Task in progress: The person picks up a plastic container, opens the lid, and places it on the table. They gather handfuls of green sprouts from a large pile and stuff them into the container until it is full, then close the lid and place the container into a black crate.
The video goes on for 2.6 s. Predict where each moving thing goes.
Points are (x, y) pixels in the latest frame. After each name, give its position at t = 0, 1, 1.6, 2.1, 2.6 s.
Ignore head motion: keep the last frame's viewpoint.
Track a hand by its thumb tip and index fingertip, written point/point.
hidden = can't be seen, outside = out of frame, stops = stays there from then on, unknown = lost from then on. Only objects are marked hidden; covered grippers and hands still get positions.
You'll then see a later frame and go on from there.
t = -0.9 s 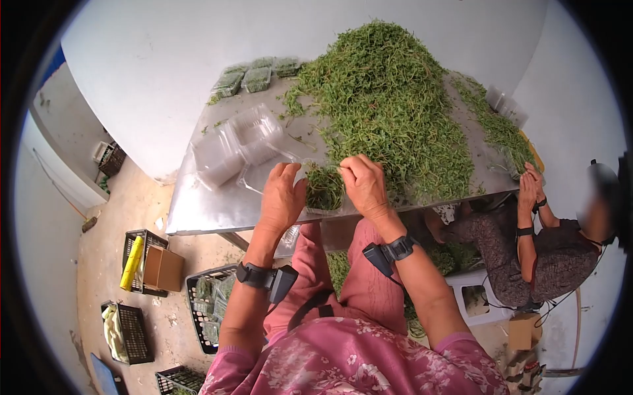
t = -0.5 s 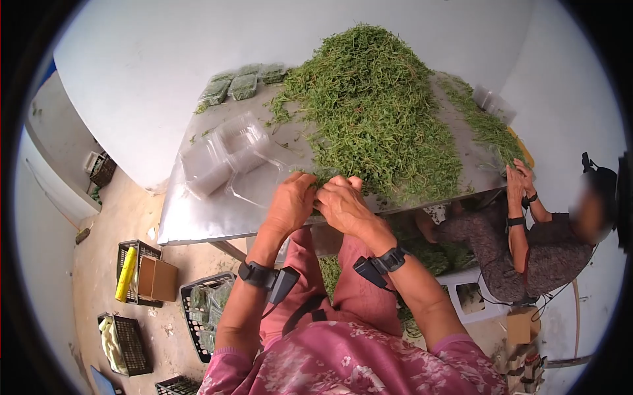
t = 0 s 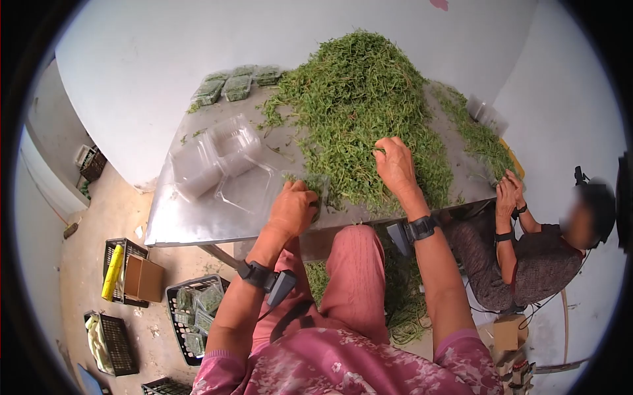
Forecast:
handful of green sprouts: (379, 150) (394, 133) (305, 184) (294, 192) (294, 197)
left hand: (312, 211)/(313, 203) (312, 209)/(314, 201) (259, 188)/(259, 183) (291, 205)/(288, 203) (281, 204)/(281, 200)
right hand: (377, 153)/(379, 146) (394, 135)/(394, 128) (311, 180)/(309, 173) (301, 190)/(299, 185) (306, 195)/(304, 186)

